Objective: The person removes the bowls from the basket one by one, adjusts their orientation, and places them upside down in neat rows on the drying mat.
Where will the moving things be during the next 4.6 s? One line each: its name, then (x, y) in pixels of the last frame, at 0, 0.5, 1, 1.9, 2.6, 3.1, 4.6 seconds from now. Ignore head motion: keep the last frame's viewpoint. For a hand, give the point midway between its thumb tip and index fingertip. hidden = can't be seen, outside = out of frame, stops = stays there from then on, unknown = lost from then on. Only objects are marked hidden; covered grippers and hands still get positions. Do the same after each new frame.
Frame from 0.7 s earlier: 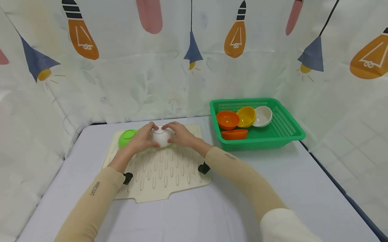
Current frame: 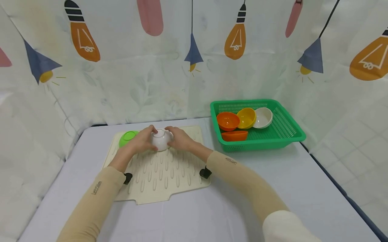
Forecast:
orange bowl: (235, 136) (235, 136) (235, 136) (235, 136) (235, 136) (235, 135) (244, 132)
left hand: (150, 142) (151, 142) (152, 140) (154, 140) (152, 145) (126, 140) (96, 160)
right hand: (158, 136) (168, 139) (191, 129) (234, 118) (238, 131) (240, 133) (247, 125)

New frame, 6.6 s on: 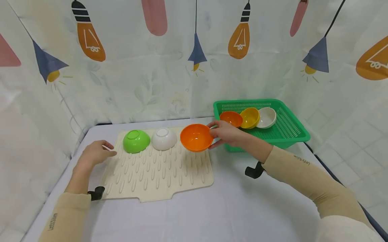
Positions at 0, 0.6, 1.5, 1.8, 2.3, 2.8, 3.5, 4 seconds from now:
orange bowl: (196, 138) (189, 146) (188, 150) (188, 153) (193, 155) (194, 154) (191, 150) (191, 138)
left hand: (106, 152) (163, 144) (170, 145) (172, 151) (180, 164) (183, 163) (184, 152) (183, 140)
right hand: (202, 131) (194, 140) (191, 143) (193, 139) (191, 143) (192, 145) (191, 142) (187, 136)

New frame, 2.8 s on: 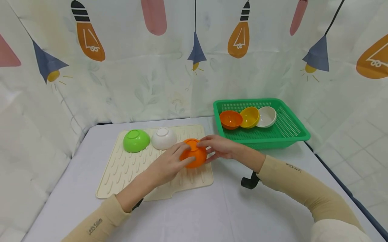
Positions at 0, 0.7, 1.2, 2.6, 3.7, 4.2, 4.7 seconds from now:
orange bowl: (193, 153) (191, 150) (191, 138) stops
left hand: (182, 162) (184, 151) (182, 139) (181, 136) (115, 129) (103, 144) (103, 153)
right hand: (191, 145) (191, 141) (187, 135) (192, 135) (260, 100) (269, 105) (268, 110)

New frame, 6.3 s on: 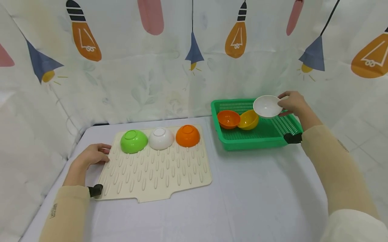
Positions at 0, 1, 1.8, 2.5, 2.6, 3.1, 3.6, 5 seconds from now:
white bowl: (267, 107) (223, 111) (198, 128) (184, 149) (184, 149) (184, 151) (182, 152) (180, 148)
left hand: (99, 155) (100, 155) (99, 155) (99, 154) (99, 154) (111, 151) (151, 150) (167, 148)
right hand: (274, 101) (230, 108) (204, 125) (190, 145) (189, 145) (189, 147) (187, 148) (186, 142)

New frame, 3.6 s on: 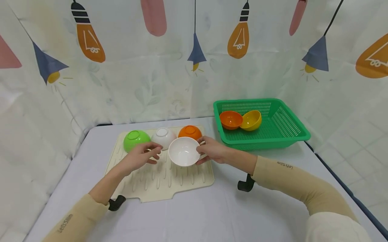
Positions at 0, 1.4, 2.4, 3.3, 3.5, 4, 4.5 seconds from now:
white bowl: (184, 152) (182, 148) (188, 151) (187, 151) (185, 149) (177, 150) (157, 160)
left hand: (153, 150) (169, 148) (178, 162) (179, 154) (177, 153) (168, 154) (148, 161)
right hand: (189, 148) (189, 142) (186, 145) (188, 143) (185, 144) (175, 152) (154, 161)

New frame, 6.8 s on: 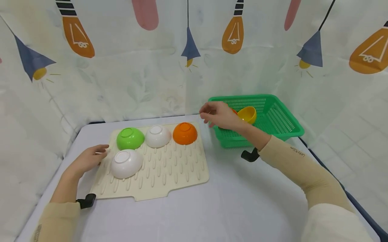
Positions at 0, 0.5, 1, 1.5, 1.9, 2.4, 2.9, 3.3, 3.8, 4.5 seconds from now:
yellow bowl: (247, 116) (247, 116) (247, 116) (246, 119) (249, 119) (250, 108) (234, 101) (217, 101) (195, 116) (181, 137)
left hand: (98, 151) (94, 158) stops
right hand: (195, 115) (232, 90) (246, 99) (248, 113) (251, 111) (254, 101) (238, 96) (222, 96) (201, 110) (185, 131)

